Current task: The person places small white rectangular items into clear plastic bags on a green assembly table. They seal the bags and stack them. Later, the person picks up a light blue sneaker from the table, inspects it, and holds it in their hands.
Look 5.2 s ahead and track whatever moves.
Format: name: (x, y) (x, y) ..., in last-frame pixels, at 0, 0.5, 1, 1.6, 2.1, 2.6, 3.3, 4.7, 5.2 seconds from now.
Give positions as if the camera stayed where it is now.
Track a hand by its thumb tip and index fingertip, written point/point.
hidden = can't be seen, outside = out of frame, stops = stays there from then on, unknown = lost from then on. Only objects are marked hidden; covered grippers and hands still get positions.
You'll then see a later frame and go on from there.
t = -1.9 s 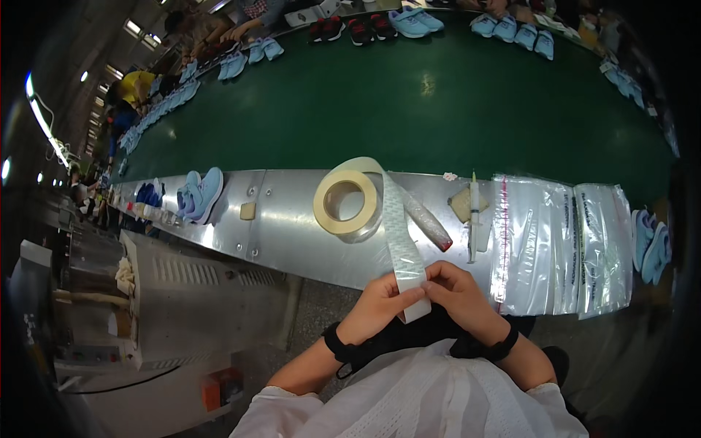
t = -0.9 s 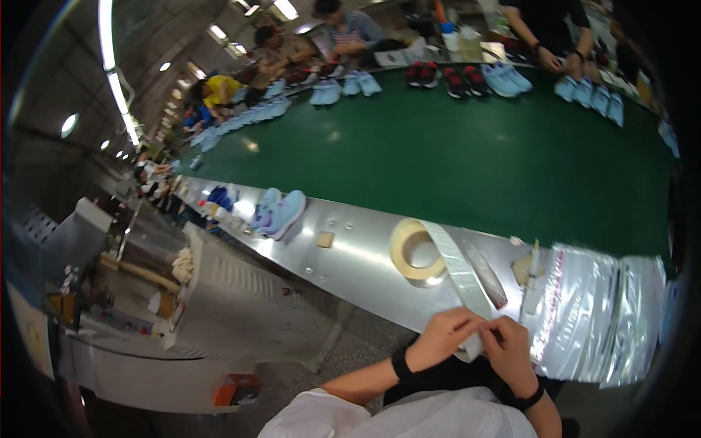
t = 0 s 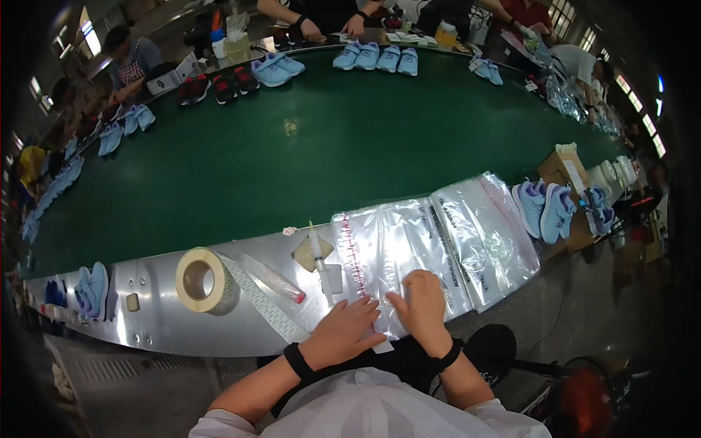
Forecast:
clear plastic bag: (396, 261) (395, 259) (392, 265) (476, 233) (485, 239) (485, 239) (485, 239) (485, 239) hidden
clear plastic bag: hidden hidden hidden (390, 269) (390, 269) (390, 269) (390, 269) (411, 262) (491, 238)
small white sticker: (382, 346) (408, 262) (392, 291) hidden hidden hidden hidden hidden hidden
left hand: (381, 338)/(377, 313) (403, 248)/(424, 265) (387, 262)/(402, 278) (267, 356)/(261, 346) (280, 335)/(284, 328) (243, 347)/(243, 339) (283, 333)/(287, 325) (376, 301)/(390, 303) (277, 324)/(280, 334)
right hand: (399, 288)/(408, 286) (444, 273)/(435, 275) (405, 315)/(406, 297) (481, 281)/(487, 271) (295, 334)/(296, 333) (333, 355)/(338, 353) (336, 343)/(344, 343) (442, 282)/(435, 274) (529, 277)/(528, 270)

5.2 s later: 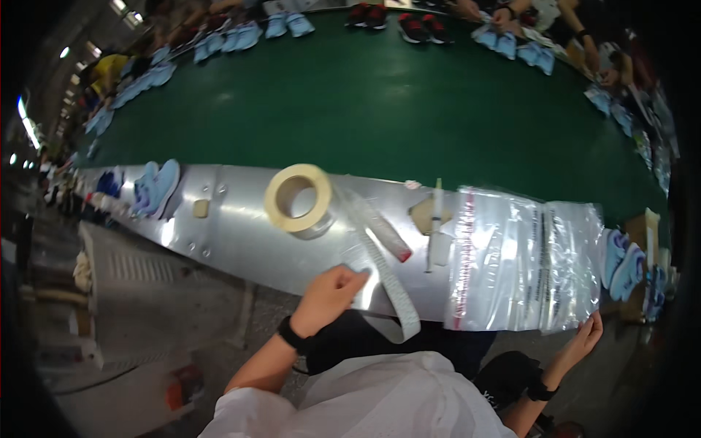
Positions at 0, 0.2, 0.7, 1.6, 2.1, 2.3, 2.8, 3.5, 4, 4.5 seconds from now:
clear plastic bag: (496, 261) (496, 261) (496, 261) (500, 254) (497, 254) (500, 255) (501, 254) (569, 257) stops
small white sticker: hidden hidden hidden hidden hidden (476, 330) (502, 270) hidden hidden hidden
left hand: (366, 279)/(363, 290) (395, 288)/(392, 292) (382, 311)/(377, 289) (439, 318)/(446, 295) (465, 318)/(455, 295) (481, 315)/(469, 301) (511, 261)/(514, 266) (334, 283)/(337, 299) (384, 290)/(373, 285) (388, 294)/(390, 298)
right hand: (590, 317)/(591, 310) (486, 305)/(484, 289) (406, 308)/(405, 307) (465, 294)/(470, 295) (494, 277)/(501, 279) (509, 277)/(512, 279) (545, 277)/(536, 278) (592, 300)/(588, 300) (432, 310)/(434, 298) (406, 311)/(410, 296)

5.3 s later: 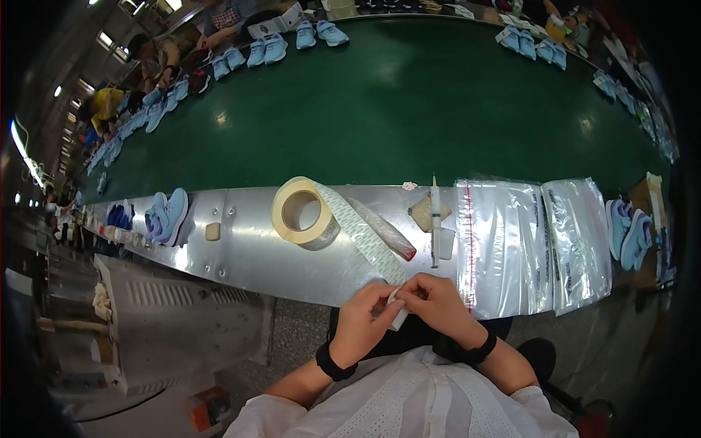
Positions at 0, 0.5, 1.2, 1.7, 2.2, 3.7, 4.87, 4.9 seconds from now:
clear plastic bag: (503, 247) (504, 239) (500, 237) (507, 243) (513, 250) (581, 243) stops
small white sticker: (394, 298) (483, 331) (522, 260) (507, 262) hidden hidden hidden hidden
left hand: (397, 300)/(397, 293) (470, 323)/(481, 293) (515, 257)/(521, 262) (509, 240)/(516, 261) (484, 293)/(478, 282) (334, 245)/(349, 244) (461, 313)/(464, 297) (468, 315)/(470, 297)
right hand: (402, 295)/(404, 294) (494, 271)/(505, 267) (516, 267)/(511, 267) (509, 300)/(514, 276) (540, 269)/(529, 273) (411, 300)/(415, 305) (484, 278)/(494, 276) (489, 272)/(500, 270)

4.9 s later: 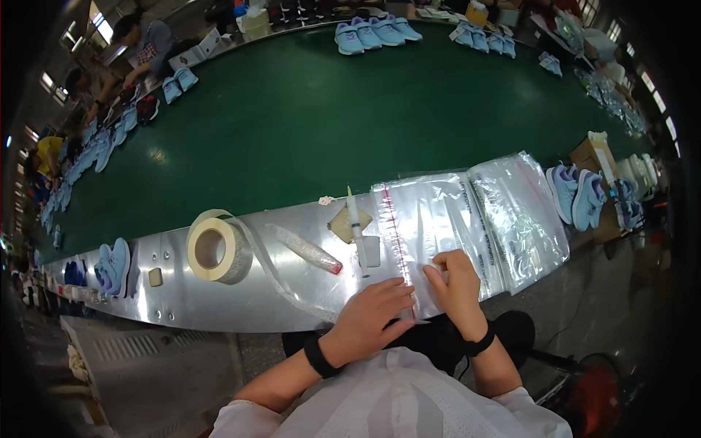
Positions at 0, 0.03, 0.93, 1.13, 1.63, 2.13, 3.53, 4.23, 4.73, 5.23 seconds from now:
clear plastic bag: (435, 240) (436, 239) (437, 236) (435, 239) (460, 236) (523, 221) stops
small white sticker: (422, 322) (428, 324) (462, 253) hidden hidden hidden hidden hidden hidden hidden
small white sticker: hidden hidden hidden hidden hidden hidden (335, 314) (425, 324) (451, 247) hidden
left hand: (401, 317)/(401, 300) (411, 317)/(409, 298) (465, 238)/(471, 250) (429, 238)/(446, 254) (427, 300)/(429, 286) (311, 316)/(307, 322) (324, 316)/(327, 313) (417, 320)/(410, 293) (447, 239)/(458, 241) (419, 260)/(434, 273)
right hand: (421, 276)/(432, 272) (425, 270)/(437, 264) (471, 258)/(470, 253) (450, 296)/(456, 271) (512, 236)/(502, 242) (560, 260)/(557, 264) (350, 312)/(356, 313) (447, 254)/(453, 258) (487, 242)/(482, 253) (446, 288)/(451, 270)

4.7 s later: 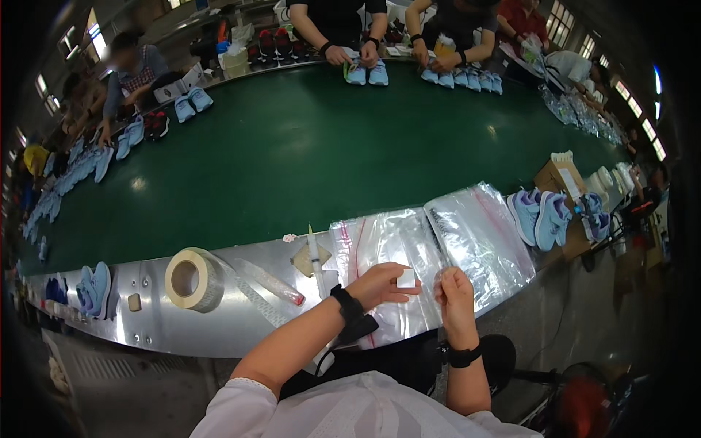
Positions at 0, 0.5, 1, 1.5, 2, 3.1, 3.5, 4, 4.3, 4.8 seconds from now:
clear plastic bag: (396, 268) (385, 273) (473, 246) (479, 247) stops
small white sticker: hidden hidden hidden hidden hidden (307, 335) (383, 349) (393, 288) (411, 280) hidden
left hand: (402, 271)/(414, 273) (371, 291)/(388, 303) (370, 323)/(352, 288) (304, 360)/(308, 364) (217, 305)/(228, 300) (306, 339)/(307, 332) (375, 348)/(375, 325) (388, 287)/(406, 291) (405, 269)/(416, 273) (379, 302)/(392, 313)
right hand: (439, 272)/(436, 282) (402, 317)/(405, 300) (530, 264)/(524, 262) (386, 318)/(382, 311) (337, 357)/(341, 357) (351, 342)/(358, 342) (392, 294)/(402, 293) (412, 288)/(410, 292) (446, 278)/(439, 281) (404, 320)/(405, 304)

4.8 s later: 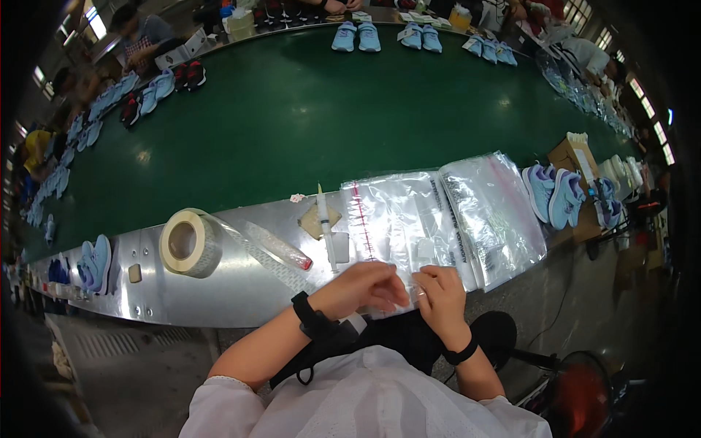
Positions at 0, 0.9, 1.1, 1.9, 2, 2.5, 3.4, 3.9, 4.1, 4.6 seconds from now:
clear plastic bag: (402, 239) (495, 218) (495, 218) (495, 218) (495, 218) (495, 218) (495, 218) (495, 218) hidden hidden
clear plastic bag: hidden (397, 240) (397, 240) (397, 240) (397, 240) (406, 237) (413, 234) (406, 233) (460, 222) (486, 220)
small white sticker: hidden hidden hidden (308, 310) (310, 308) (406, 320) (424, 248) hidden hidden hidden
left hand: (394, 268)/(406, 280) (319, 295)/(324, 301) (290, 302)/(287, 311) (308, 318)/(308, 310) (298, 314)/(300, 308) (392, 316)/(387, 284) (423, 236)/(425, 244) (395, 270)/(411, 285) (381, 262)/(387, 262) (304, 297)/(305, 306)
right hand: (418, 288)/(420, 271) (381, 292)/(377, 283) (329, 316)/(330, 314) (317, 311)/(321, 309) (324, 308)/(329, 307) (406, 258)/(415, 256) (463, 241)/(454, 245) (425, 280)/(426, 272) (510, 238)/(505, 242) (463, 271)/(462, 268)

